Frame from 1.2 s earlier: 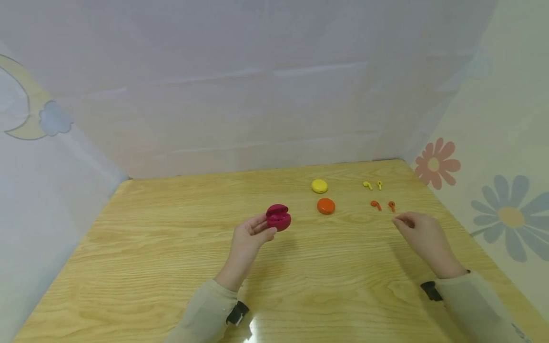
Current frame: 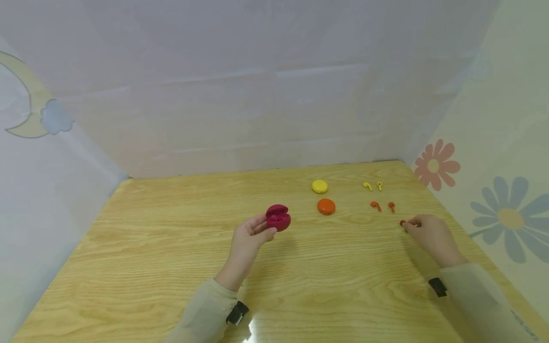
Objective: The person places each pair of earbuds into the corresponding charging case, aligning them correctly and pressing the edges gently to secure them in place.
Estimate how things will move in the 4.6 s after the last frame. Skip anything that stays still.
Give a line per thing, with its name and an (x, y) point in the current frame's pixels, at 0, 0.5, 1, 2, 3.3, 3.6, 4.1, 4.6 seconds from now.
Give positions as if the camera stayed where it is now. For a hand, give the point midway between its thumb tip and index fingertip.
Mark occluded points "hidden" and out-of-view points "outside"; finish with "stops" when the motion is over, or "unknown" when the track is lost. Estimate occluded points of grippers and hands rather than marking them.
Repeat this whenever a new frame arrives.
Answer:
magenta earbud: (402, 224) (403, 225) (403, 225) hidden (403, 220) (399, 219) (389, 218) (379, 217)

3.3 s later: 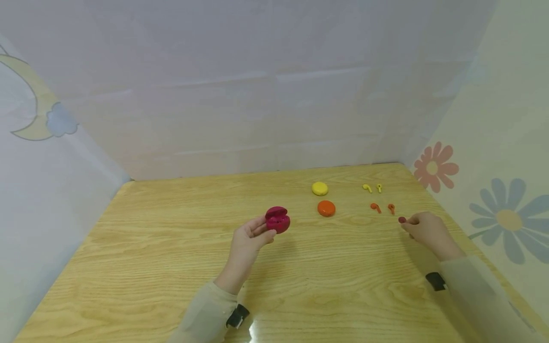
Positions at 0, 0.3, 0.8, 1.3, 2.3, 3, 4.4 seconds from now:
magenta earbud: (402, 221) (398, 219) (388, 218) (379, 217) (355, 217) (338, 216) (308, 215)
right hand: (412, 229) (407, 228) (396, 227) (385, 225) (362, 226) (344, 225) (313, 223)

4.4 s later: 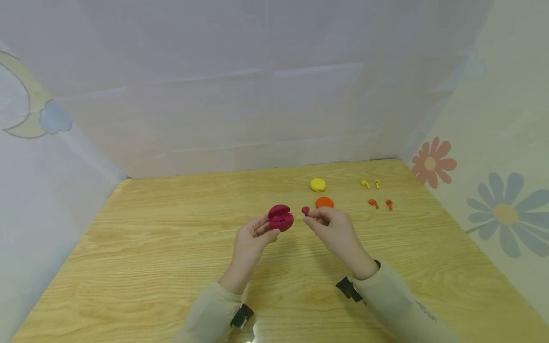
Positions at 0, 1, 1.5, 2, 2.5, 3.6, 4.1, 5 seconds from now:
magenta earbud: (305, 212) (292, 209) hidden hidden hidden hidden hidden hidden
right hand: (311, 220) (296, 219) (290, 218) (290, 220) (295, 217) (295, 211) (293, 213) (289, 215)

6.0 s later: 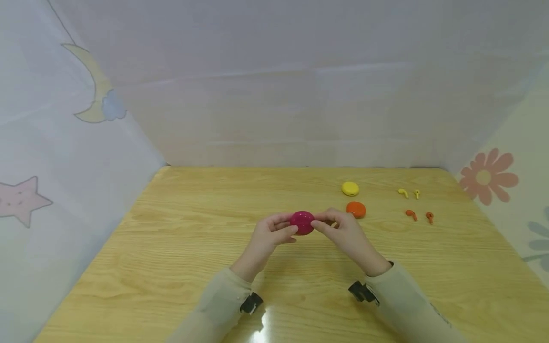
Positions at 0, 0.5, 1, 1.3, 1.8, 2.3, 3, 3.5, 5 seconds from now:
magenta round charging case: (302, 223) (302, 226) (302, 229) (302, 234) (302, 240) (302, 246) stops
left hand: (304, 223) (305, 226) (304, 230) (304, 235) (303, 242) (302, 248) (300, 251) (300, 251) (288, 229)
right hand: (317, 222) (316, 227) (316, 229) (315, 234) (316, 243) (316, 248) (315, 252) (317, 251) (329, 247)

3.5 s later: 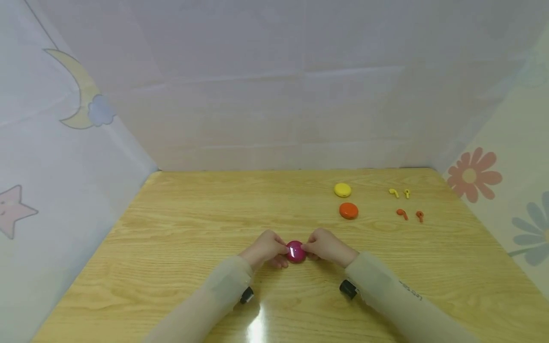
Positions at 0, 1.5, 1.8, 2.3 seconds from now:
left hand: (295, 253) (282, 232) (292, 220) (312, 213)
right hand: (311, 253) (323, 249) (331, 239) (344, 225)

